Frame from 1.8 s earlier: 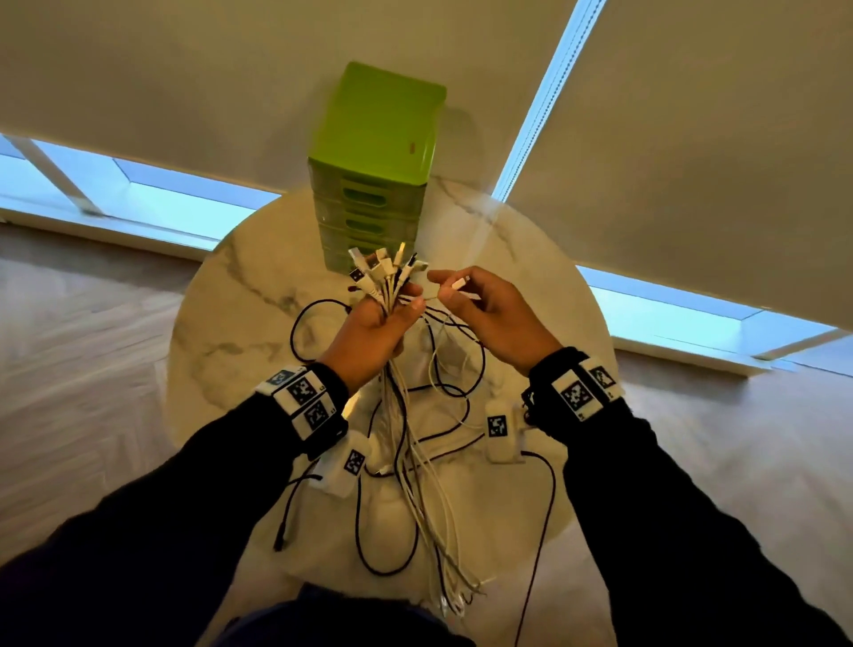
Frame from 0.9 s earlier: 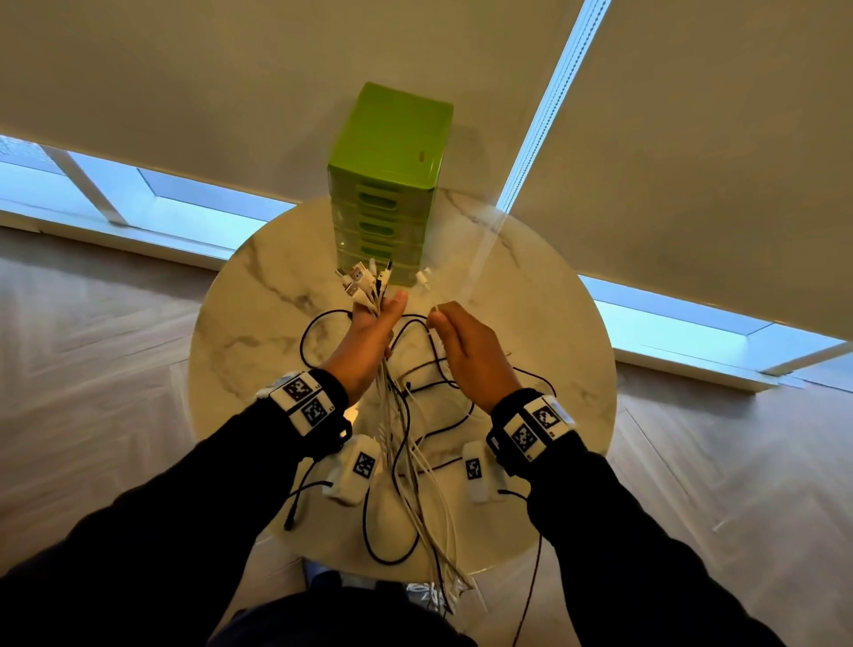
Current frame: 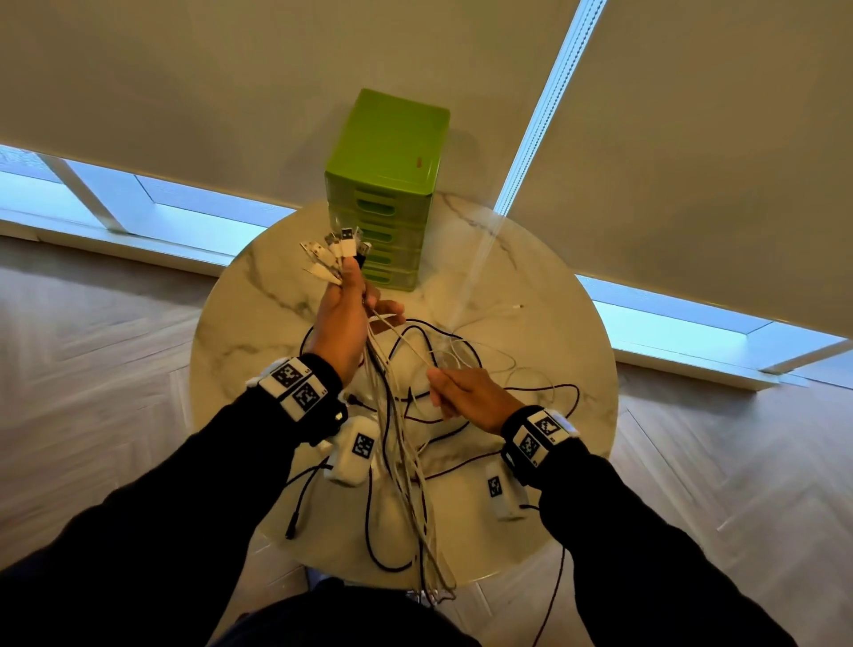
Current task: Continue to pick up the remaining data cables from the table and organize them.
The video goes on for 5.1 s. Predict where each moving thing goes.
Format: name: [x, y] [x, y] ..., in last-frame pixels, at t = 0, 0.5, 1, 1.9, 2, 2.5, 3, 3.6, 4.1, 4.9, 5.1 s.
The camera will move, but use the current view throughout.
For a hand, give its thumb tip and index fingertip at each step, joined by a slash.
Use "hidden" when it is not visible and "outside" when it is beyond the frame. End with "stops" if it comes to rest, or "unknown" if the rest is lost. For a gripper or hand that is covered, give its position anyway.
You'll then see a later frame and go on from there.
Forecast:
bundle of mostly white data cables: [382, 387] [362, 375] [368, 369] [373, 390] [382, 392] [477, 420] [601, 498] [640, 522] [658, 509] [651, 491] [669, 497]
white data cable: [426, 367] [443, 284] [395, 334] [439, 348] [446, 348] [574, 364] [708, 470] [691, 505] [710, 480] [754, 564] [688, 539]
left hand: [350, 259]/[378, 277] [368, 255]/[380, 277] [347, 250]/[368, 272] [406, 260]/[426, 303] [427, 274]/[434, 305] [532, 308]/[521, 327] [677, 404]/[672, 424] [688, 444]/[694, 462] [707, 434]/[717, 443] [690, 404]/[699, 434] [721, 423]/[725, 455]
right hand: [431, 369]/[437, 404] [449, 287]/[451, 311] [393, 344]/[407, 372] [406, 288]/[407, 316] [423, 303]/[427, 332] [568, 387]/[559, 393] [730, 485]/[722, 490] [633, 523]/[628, 510] [664, 489]/[662, 475] [699, 562]/[710, 501] [634, 532]/[632, 456]

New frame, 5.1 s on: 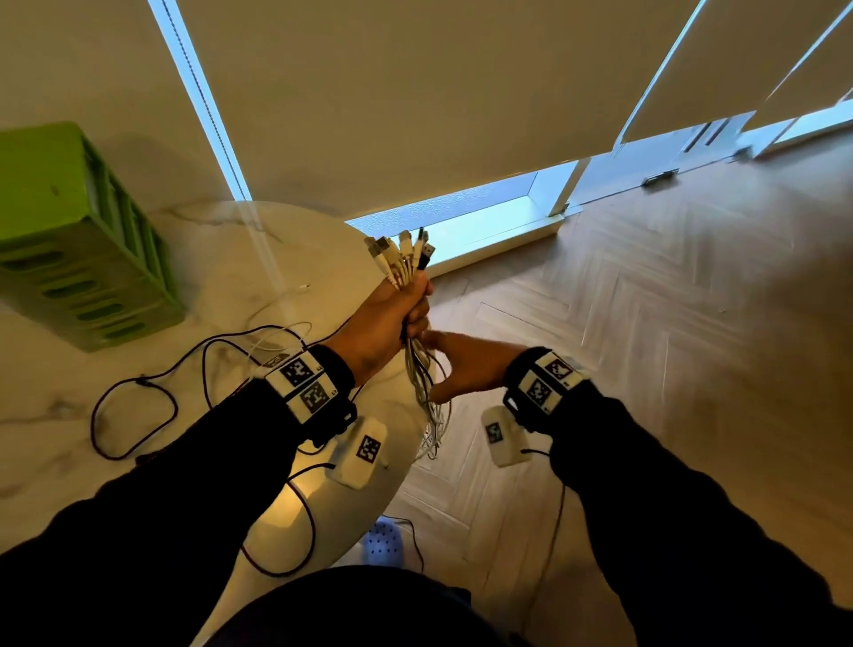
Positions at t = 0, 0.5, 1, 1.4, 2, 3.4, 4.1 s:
bundle of mostly white data cables: [416, 354] [432, 328] [448, 328] [429, 307] [434, 370] [455, 373] [439, 369]
white data cable: [443, 374] [476, 373] [508, 351] [496, 388] [544, 307] [499, 354] [525, 353]
left hand: [417, 275]/[430, 297] [435, 232]/[444, 255] [454, 227]/[459, 252] [428, 209]/[435, 233] [453, 286]/[457, 307] [482, 298]/[483, 308] [457, 286]/[464, 304]
right hand: [427, 395]/[407, 339] [463, 401]/[452, 404] [506, 391]/[534, 338] [485, 405]/[488, 427] [542, 315]/[541, 320] [478, 389]/[495, 331] [580, 408]/[582, 380]

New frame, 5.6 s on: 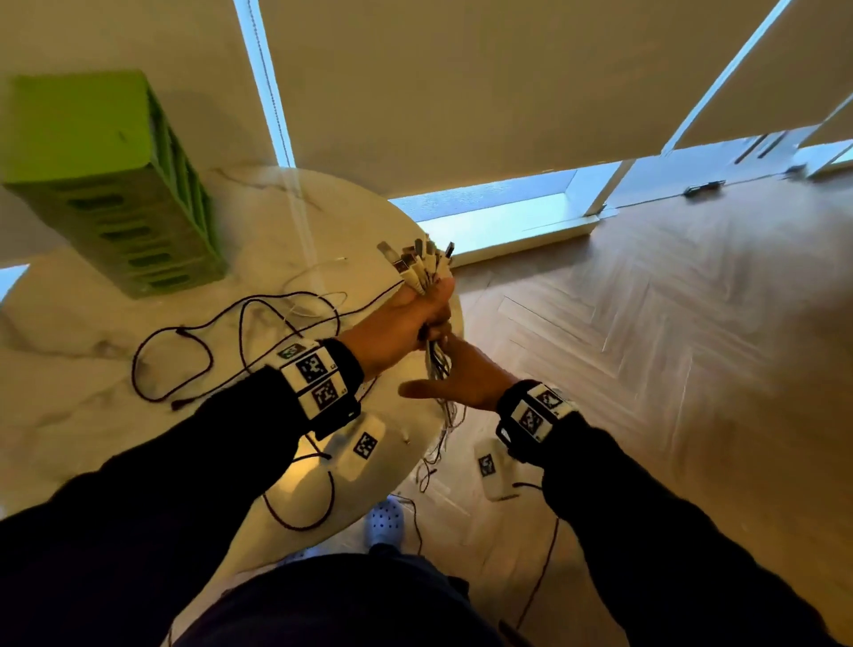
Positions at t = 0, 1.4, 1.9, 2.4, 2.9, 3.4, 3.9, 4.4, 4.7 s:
bundle of mostly white data cables: [437, 358] [244, 360] [254, 360] [251, 383] [256, 389] [264, 386] [223, 368] [205, 377] [225, 385]
white data cable: [313, 300] [253, 290] [217, 301] [217, 282] [199, 260] [216, 317] [249, 350] [244, 284] [202, 322]
left hand: [453, 275]/[444, 306] [200, 289]/[193, 309] [156, 276]/[198, 283] [219, 298]/[220, 312] [208, 292]/[206, 311] [181, 279]/[242, 298] [99, 263]/[143, 287] [142, 263]/[154, 290] [161, 272]/[197, 303]
right hand: [402, 386]/[407, 344] [248, 287]/[256, 295] [227, 304]/[230, 311] [232, 291]/[218, 282] [203, 245]/[205, 255] [205, 311]/[207, 308] [272, 356]/[296, 380] [269, 284]/[280, 304] [180, 304]/[190, 322]

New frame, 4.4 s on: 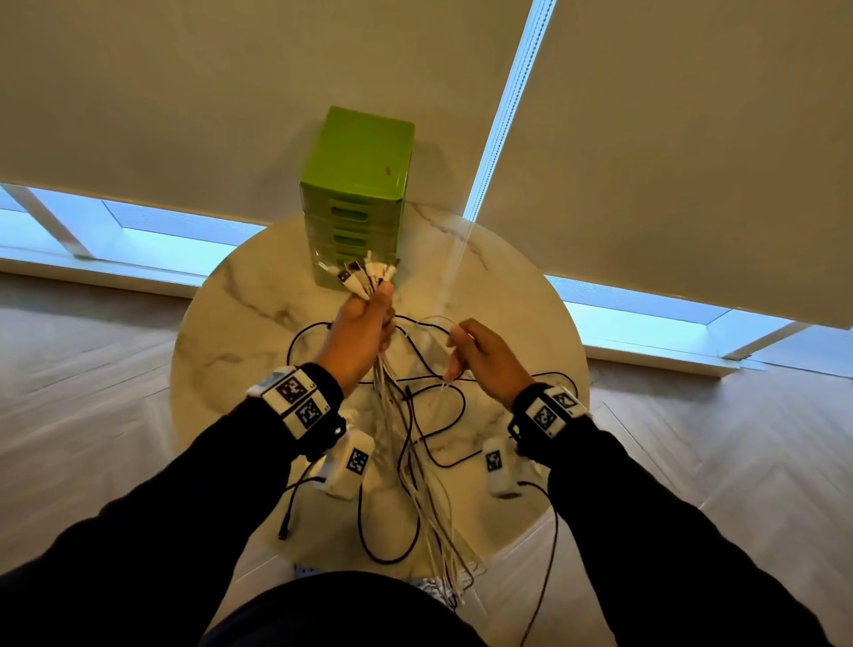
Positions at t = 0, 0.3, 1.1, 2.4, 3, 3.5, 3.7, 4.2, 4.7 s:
bundle of mostly white data cables: [388, 394] [395, 405] [365, 386] [358, 393] [474, 403] [572, 482] [595, 491] [611, 476] [587, 455]
white data cable: [446, 328] [406, 348] [435, 332] [415, 338] [532, 365] [616, 460] [668, 447] [637, 486] [687, 441]
left hand: [384, 283]/[385, 308] [389, 293]/[403, 328] [354, 257]/[361, 271] [349, 275]/[341, 267] [487, 312]/[484, 314] [614, 403]/[611, 400] [641, 407]/[634, 419] [655, 393]/[656, 425] [630, 364]/[632, 385]
right hand: [456, 331]/[454, 350] [395, 326]/[392, 341] [464, 332]/[479, 355] [439, 312]/[448, 331] [520, 424]/[530, 389] [590, 490]/[591, 454] [656, 468]/[650, 479] [605, 497]/[608, 452] [675, 448]/[661, 453]

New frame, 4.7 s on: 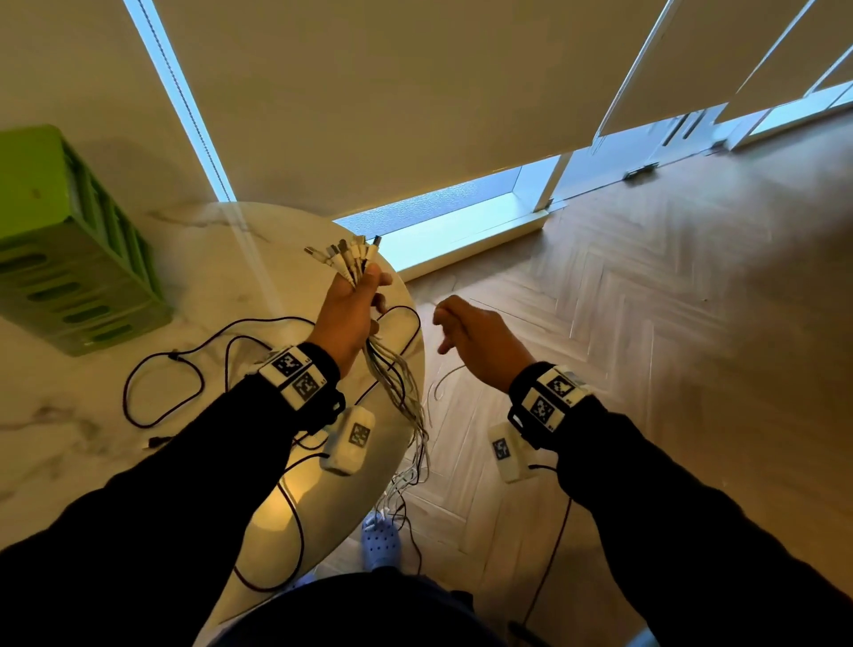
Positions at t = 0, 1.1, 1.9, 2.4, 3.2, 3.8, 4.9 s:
bundle of mostly white data cables: [382, 360] [392, 348] [470, 332] [502, 338] [438, 356] [223, 378] [116, 499]
left hand: [369, 264]/[387, 279] [365, 275]/[358, 296] [473, 373]/[472, 326] [476, 357]/[463, 353] [465, 289]/[454, 322] [162, 283]/[144, 301] [46, 400]/[20, 427]
right hand: [440, 312]/[438, 322] [421, 368]/[443, 380] [456, 304]/[466, 323] [495, 290]/[515, 314] [421, 430]/[435, 421] [297, 454]/[331, 430] [242, 445]/[237, 432]

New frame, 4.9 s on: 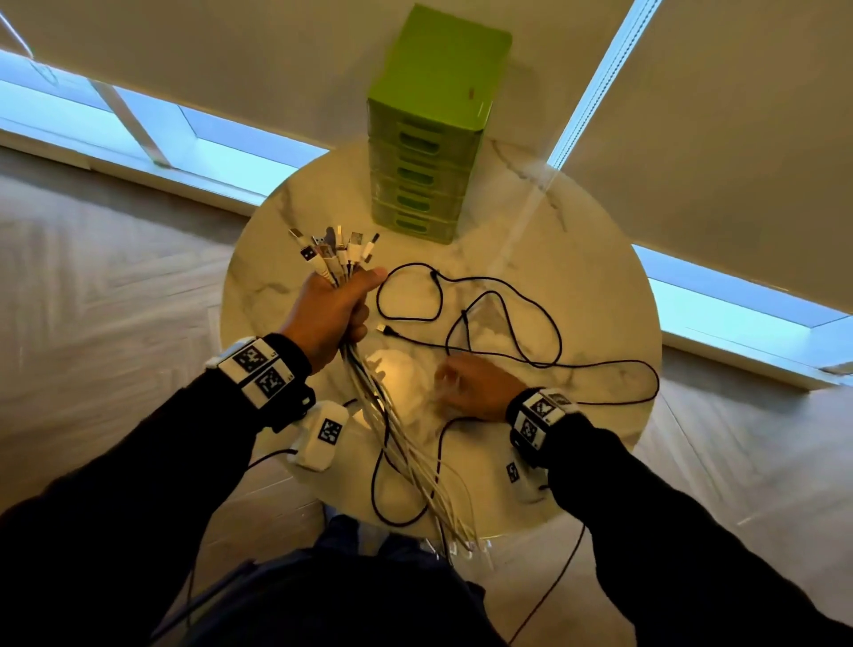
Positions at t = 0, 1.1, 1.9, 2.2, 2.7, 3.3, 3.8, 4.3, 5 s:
bundle of mostly white data cables: [369, 387] [375, 377] [373, 364] [340, 336] [388, 368] [353, 333] [385, 360] [351, 323] [386, 353]
black data cable: [620, 362] [455, 334] [436, 342] [480, 355] [427, 329] [463, 309] [427, 282] [458, 319] [447, 309]
left hand: [381, 275]/[359, 286] [374, 281]/[345, 295] [345, 240]/[372, 258] [311, 191]/[321, 222] [392, 237]/[417, 276] [356, 191]/[361, 225] [397, 237]/[410, 265] [327, 191]/[330, 212] [423, 234]/[425, 270]
right hand: [440, 397]/[442, 380] [446, 261]/[442, 256] [428, 349]/[437, 372] [482, 366]/[488, 379] [415, 290]/[408, 312] [470, 317]/[478, 344] [404, 266]/[405, 274] [465, 331]/[469, 352] [423, 261]/[413, 277]

